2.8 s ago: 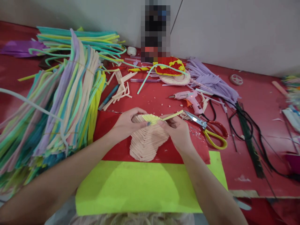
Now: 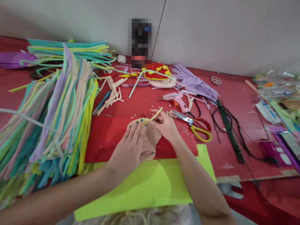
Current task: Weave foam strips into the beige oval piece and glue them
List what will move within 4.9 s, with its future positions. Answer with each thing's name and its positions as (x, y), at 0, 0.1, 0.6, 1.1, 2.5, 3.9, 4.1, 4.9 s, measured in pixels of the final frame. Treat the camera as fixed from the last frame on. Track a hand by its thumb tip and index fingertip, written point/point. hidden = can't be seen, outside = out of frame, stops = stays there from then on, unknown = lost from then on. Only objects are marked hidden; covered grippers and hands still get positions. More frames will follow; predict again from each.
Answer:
pink hot glue gun: (176, 99) (176, 99) (176, 99) (176, 97) (162, 109) (161, 110) (168, 111) hidden
left hand: (150, 148)/(146, 126) (149, 149)/(145, 127) (149, 149)/(145, 127) (148, 146)/(145, 126) (147, 142)/(148, 127) stops
right hand: (149, 121)/(151, 111) (149, 122)/(152, 110) (161, 113)/(165, 103) (173, 104)/(180, 101) (161, 114)/(159, 115) (161, 120)/(163, 118) (164, 117)/(162, 115) unknown

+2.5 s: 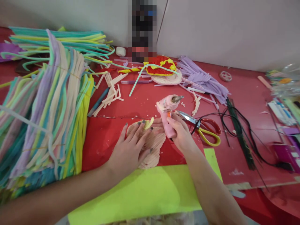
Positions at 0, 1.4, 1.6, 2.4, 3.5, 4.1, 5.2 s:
pink hot glue gun: (167, 111) (167, 112) (176, 114) hidden (169, 118) (170, 117) (176, 115)
right hand: (166, 117)/(164, 118) (165, 124)/(168, 121) (171, 122)/(167, 118) unknown

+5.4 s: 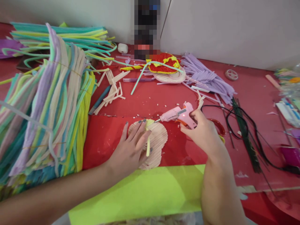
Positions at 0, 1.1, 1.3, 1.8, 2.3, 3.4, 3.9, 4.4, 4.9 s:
pink hot glue gun: (180, 114) (197, 106) stops
right hand: (182, 126)/(188, 118) (182, 110)/(182, 101) (163, 119)/(159, 112) (159, 121)/(157, 120) (160, 121)/(157, 120) (162, 132)/(154, 126) stops

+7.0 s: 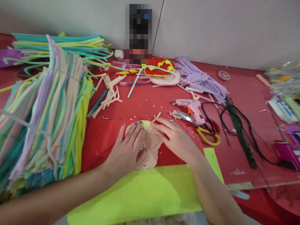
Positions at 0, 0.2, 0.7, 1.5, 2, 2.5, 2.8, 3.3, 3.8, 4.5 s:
beige woven piece with yellow tip: (147, 144) (148, 144) (148, 145) (154, 137) (129, 149) (131, 136) (132, 135) (131, 134) stops
pink hot glue gun: (191, 106) (191, 106) (192, 106) (200, 99) (197, 99) (199, 96) (191, 99) (175, 107) (176, 109) (176, 114)
left hand: (144, 148)/(144, 131) (144, 148)/(144, 131) (140, 137)/(134, 125) (143, 128)/(138, 114) (147, 128)/(149, 121) (145, 120)/(149, 117) (144, 116)/(145, 115) (141, 132)/(143, 126) (141, 130)/(146, 123) (144, 127)/(149, 124)
right hand: (160, 131)/(152, 125) (162, 129)/(154, 124) (200, 108)/(201, 110) (203, 105)/(204, 110) (204, 106)/(202, 111) (204, 104)/(199, 108) (188, 109)/(192, 108) (172, 119)/(181, 113) (174, 121)/(183, 114) (175, 125)/(184, 117)

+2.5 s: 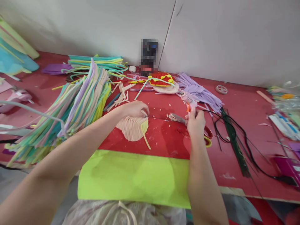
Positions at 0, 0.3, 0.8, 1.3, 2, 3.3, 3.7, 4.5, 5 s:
pink hot glue gun: (190, 102) (182, 103) (169, 109) (170, 111) (170, 115) (163, 116) (163, 116) (166, 115) (167, 115)
left hand: (145, 116)/(149, 115) (144, 113)/(145, 112) (141, 125)/(143, 121) (141, 124)/(145, 119) (143, 122)/(148, 120) stops
right hand: (193, 108)/(190, 112) (178, 110)/(183, 111) (165, 117)/(174, 114) (168, 120)/(176, 115) (168, 123)/(177, 118) (165, 124)/(168, 116) (166, 123)/(168, 116) (168, 123)/(171, 116) (169, 123)/(173, 115)

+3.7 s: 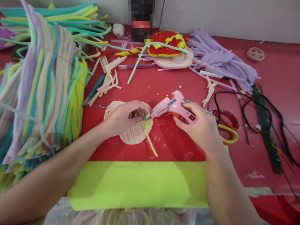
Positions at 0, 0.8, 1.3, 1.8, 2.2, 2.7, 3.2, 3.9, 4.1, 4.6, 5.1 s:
pink hot glue gun: (173, 106) (177, 104) (180, 104) (217, 90) (209, 91) (204, 93) stops
left hand: (142, 117)/(147, 113) (143, 117)/(148, 113) (143, 118)/(149, 113) (143, 118)/(150, 114) (144, 118)/(150, 114) (140, 114)/(146, 112) (140, 120)/(143, 120) (140, 120)/(142, 119) (140, 120)/(142, 120) (141, 120)/(144, 119) (141, 121)/(148, 116)
right hand: (177, 117)/(180, 106) (180, 116)/(185, 105) (182, 116)/(189, 104) (207, 101)/(220, 100) (203, 100)/(213, 100) (202, 100)/(204, 95) (155, 111)/(154, 112) (153, 115)/(152, 114) stops

